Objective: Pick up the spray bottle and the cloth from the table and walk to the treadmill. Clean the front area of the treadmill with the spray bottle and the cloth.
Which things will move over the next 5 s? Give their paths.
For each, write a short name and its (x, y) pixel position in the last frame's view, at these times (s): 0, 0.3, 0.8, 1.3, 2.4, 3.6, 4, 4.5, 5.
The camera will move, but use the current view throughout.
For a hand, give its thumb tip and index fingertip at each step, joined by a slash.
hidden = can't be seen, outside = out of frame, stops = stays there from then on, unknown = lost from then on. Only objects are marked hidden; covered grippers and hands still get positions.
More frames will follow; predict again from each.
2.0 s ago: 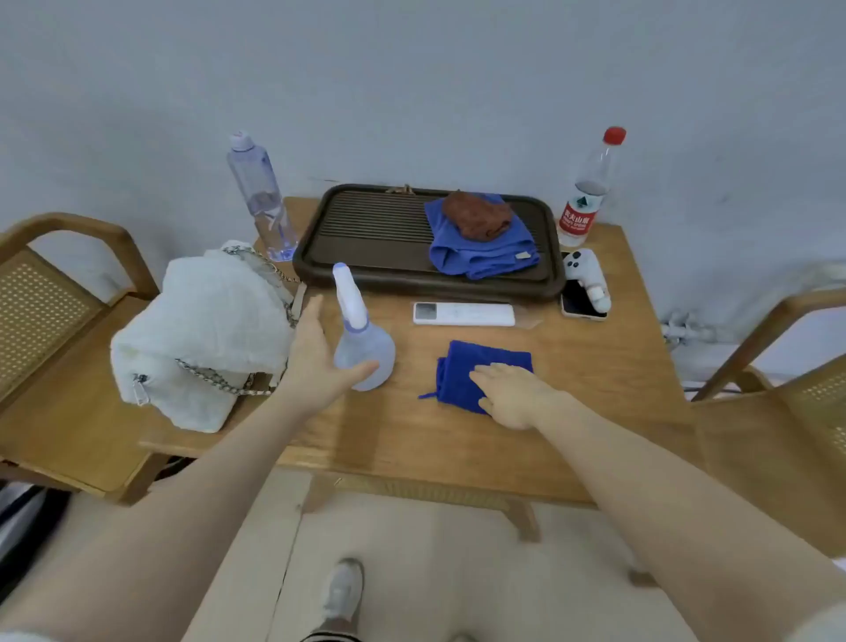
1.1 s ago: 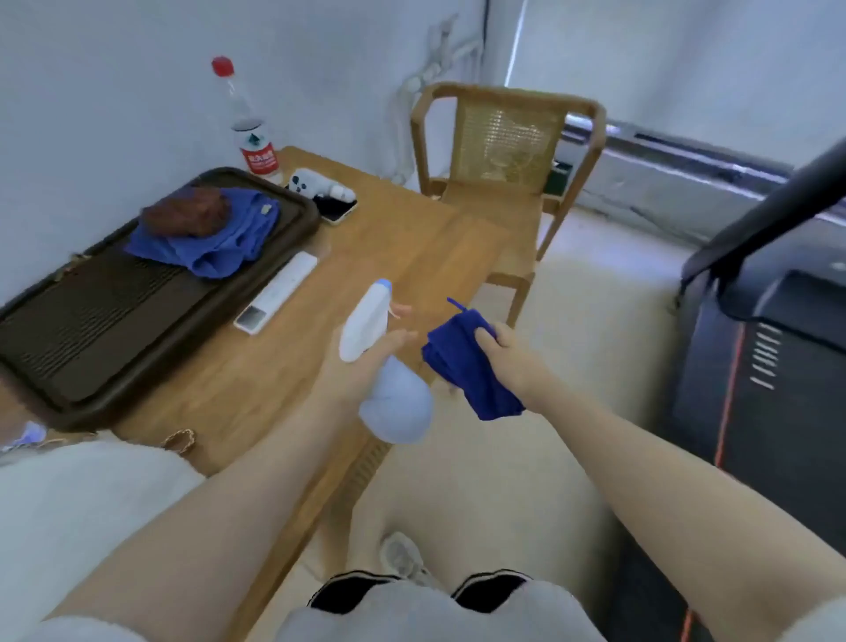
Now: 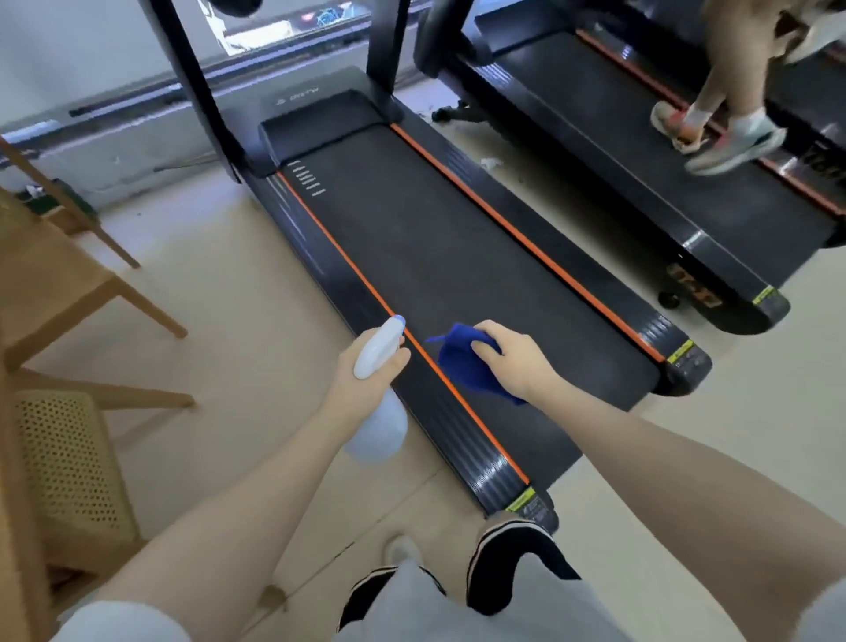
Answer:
translucent white spray bottle: (377, 397) (473, 390) (606, 313) (496, 130) outside (303, 174) (313, 168) (332, 171) (332, 169)
small dark blue cloth: (473, 361) (550, 374) (652, 280) (525, 127) outside (325, 143) (334, 141) (351, 139) (350, 144)
left hand: (407, 348)/(405, 327) (504, 334)/(503, 323) (619, 266)/(616, 246) (497, 97)/(493, 80) outside (300, 155)/(297, 154) (306, 154)/(303, 150) (325, 157)/(323, 158) (324, 156)/(323, 159)
right hand: (478, 337)/(467, 341) (548, 347)/(541, 356) (649, 258)/(642, 265) (524, 109)/(521, 114) outside (320, 132)/(317, 133) (326, 126)/(324, 131) (338, 131)/(339, 136) (337, 133)/(338, 139)

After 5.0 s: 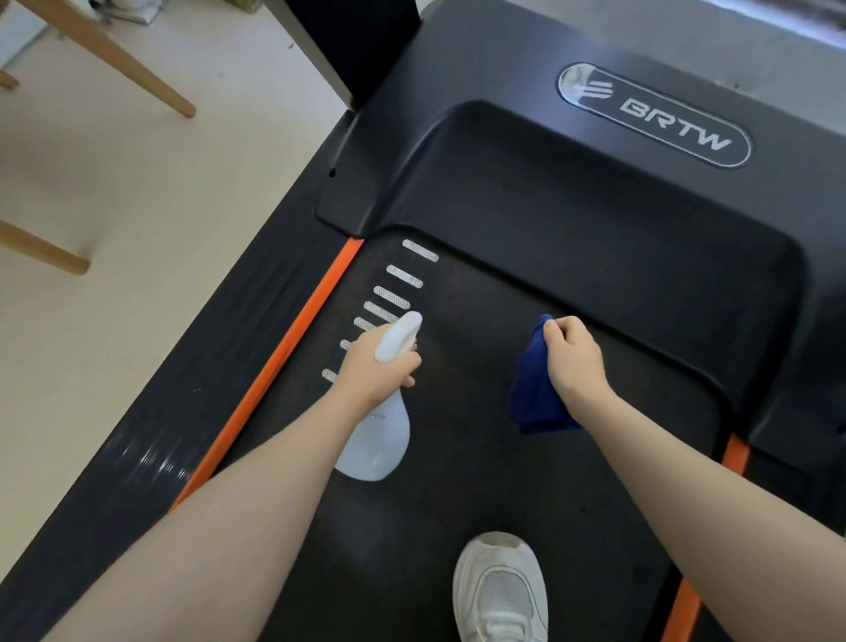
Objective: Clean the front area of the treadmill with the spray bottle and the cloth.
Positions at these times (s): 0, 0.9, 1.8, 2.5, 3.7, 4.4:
translucent white spray bottle: (381, 406) (297, 318) (311, 316) (304, 314) (326, 329) (311, 324)
small dark blue cloth: (539, 384) (410, 281) (386, 292) (396, 261) (383, 301) (395, 269)
left hand: (413, 356)/(413, 353) (305, 286)/(303, 279) (329, 272)/(306, 237) (336, 282)/(315, 231) (349, 303)/(343, 256) (323, 303)/(310, 268)
right hand: (553, 321)/(540, 331) (400, 303)/(402, 268) (393, 309)/(372, 283) (402, 266)/(391, 247) (392, 307)/(382, 294) (399, 291)/(388, 261)

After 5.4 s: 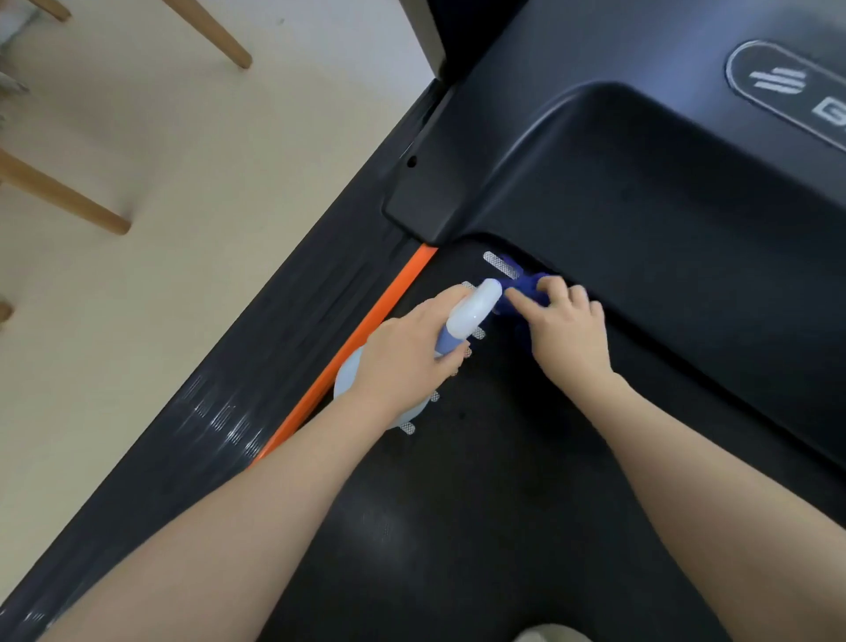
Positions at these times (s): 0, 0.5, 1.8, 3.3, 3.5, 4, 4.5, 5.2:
translucent white spray bottle: (410, 360) (414, 361) (427, 414) (566, 434) (575, 435) (578, 438) (643, 443) (643, 429)
small dark blue cloth: (530, 303) (534, 325) (575, 386) (708, 431) (651, 437) (709, 428) (697, 462) (669, 425)
left hand: (463, 335)/(473, 286) (454, 329)/(466, 272) (468, 399)/(505, 349) (623, 412)/(643, 366) (634, 414)/(650, 365) (646, 425)/(664, 385) (695, 428)/(715, 404) (723, 425)/(689, 384)
right hand: (531, 329)/(516, 291) (531, 358)/(530, 317) (589, 424)/(569, 379) (708, 436)/(720, 393) (644, 452)/(648, 404) (709, 440)/(724, 398) (697, 467)/(707, 420) (667, 443)/(676, 396)

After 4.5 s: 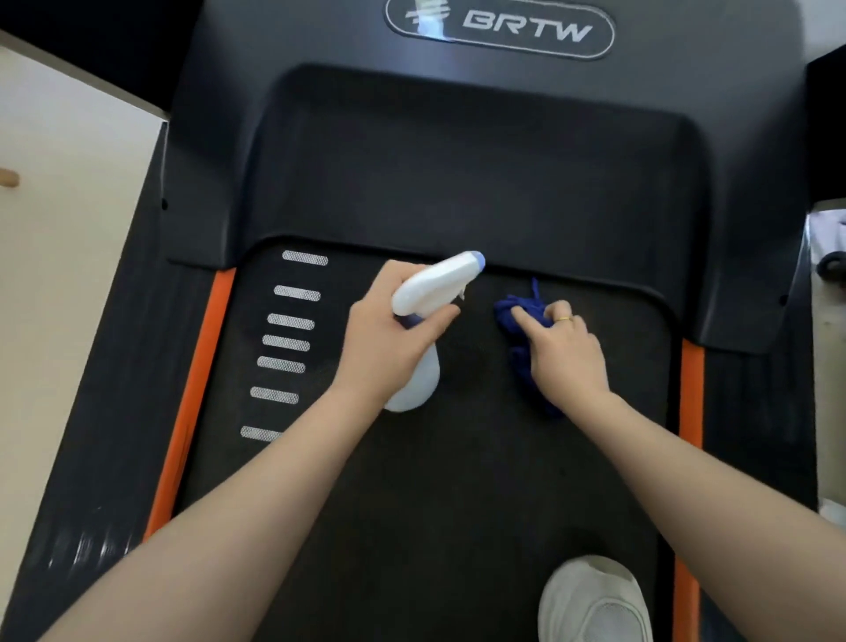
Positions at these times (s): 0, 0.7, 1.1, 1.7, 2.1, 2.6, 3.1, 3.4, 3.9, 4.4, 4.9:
translucent white spray bottle: (415, 344) (403, 333) (421, 322) (462, 297) (449, 306) (456, 315) (445, 300) (429, 314) (419, 336) (488, 510) (423, 503)
small dark blue cloth: (527, 338) (496, 320) (518, 305) (523, 329) (541, 328) (584, 313) (485, 340) (527, 312) (571, 387) (666, 465) (618, 453)
left hand: (454, 312)/(440, 286) (445, 298)/(422, 280) (459, 297)/(439, 282) (500, 275)/(485, 260) (510, 278)/(497, 270) (510, 291)/(511, 280) (458, 290)/(465, 266) (445, 291)/(447, 268) (471, 326)/(481, 264) (551, 460)/(545, 456) (464, 437)/(464, 429)
right hand: (528, 341)/(520, 301) (501, 335)/(489, 294) (526, 308)/(517, 273) (527, 341)/(508, 303) (547, 338)/(528, 302) (587, 332)/(577, 290) (493, 350)/(475, 312) (525, 326)/(519, 290) (570, 360)/(550, 337) (674, 429)/(651, 394) (628, 421)/(603, 389)

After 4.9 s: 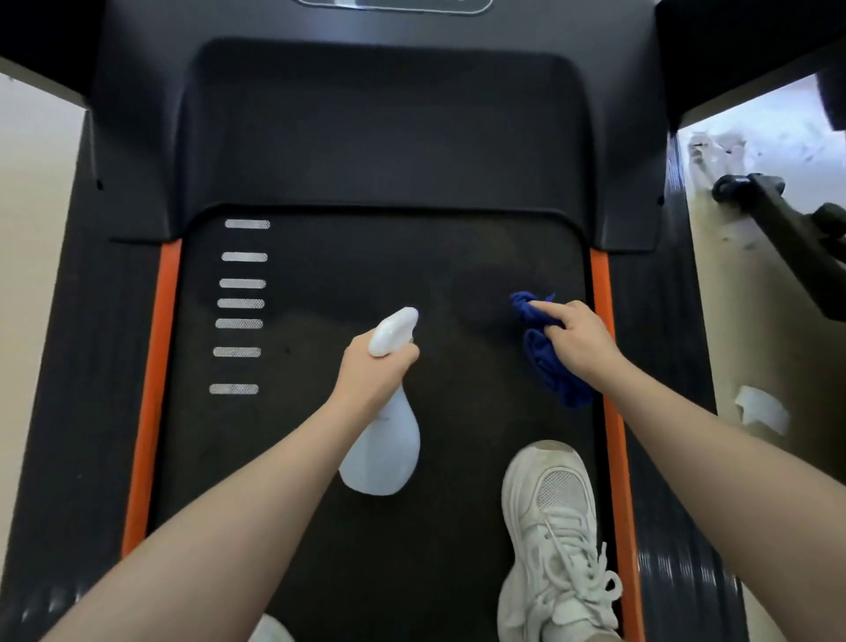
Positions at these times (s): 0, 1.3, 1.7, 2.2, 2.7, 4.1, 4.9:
translucent white spray bottle: (383, 412) (403, 302) (410, 302) (420, 305) (428, 307) (410, 300) (407, 314)
small dark blue cloth: (547, 351) (502, 256) (528, 265) (515, 280) (551, 295) (519, 239) (551, 242)
left hand: (410, 350)/(411, 346) (423, 249)/(410, 225) (433, 246)/(415, 224) (454, 250)/(444, 226) (465, 252)/(454, 230) (434, 243)/(425, 228) (438, 261)/(429, 244)
right hand: (551, 321)/(530, 301) (501, 254)/(502, 222) (527, 252)/(525, 229) (513, 267)/(512, 237) (561, 270)/(564, 250) (535, 272)/(507, 242) (565, 262)/(544, 227)

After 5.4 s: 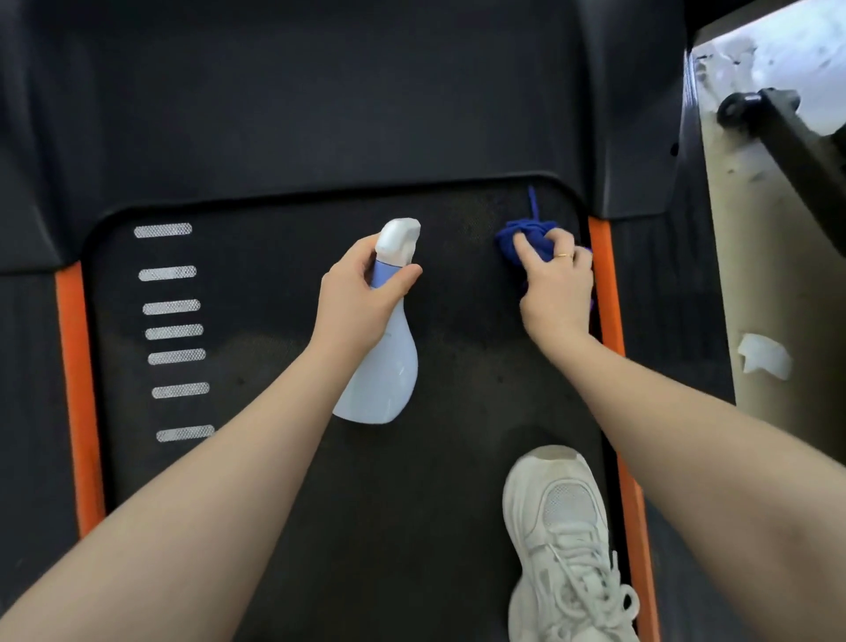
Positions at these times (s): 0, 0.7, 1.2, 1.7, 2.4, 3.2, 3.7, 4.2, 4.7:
translucent white spray bottle: (381, 332) (260, 416) (149, 465) (86, 509) (87, 506) (112, 588) (89, 568) (117, 538) (108, 534)
small dark blue cloth: (533, 252) (337, 350) (245, 351) (166, 355) (151, 369) (214, 447) (212, 372) (253, 394) (214, 339)
left hand: (414, 267)/(399, 241) (256, 333)/(260, 338) (112, 389)/(122, 390) (34, 435)/(37, 421) (53, 423)/(54, 405) (106, 499)/(94, 455) (71, 498)/(54, 441) (99, 453)/(83, 407) (85, 458)/(68, 417)
right hand: (544, 285)/(521, 234) (363, 375)/(329, 358) (271, 352)/(219, 335) (194, 359)/(162, 355) (187, 388)/(143, 371) (211, 424)/(190, 408) (251, 418)/(214, 374) (235, 431)/(209, 389) (219, 378)/(164, 345)

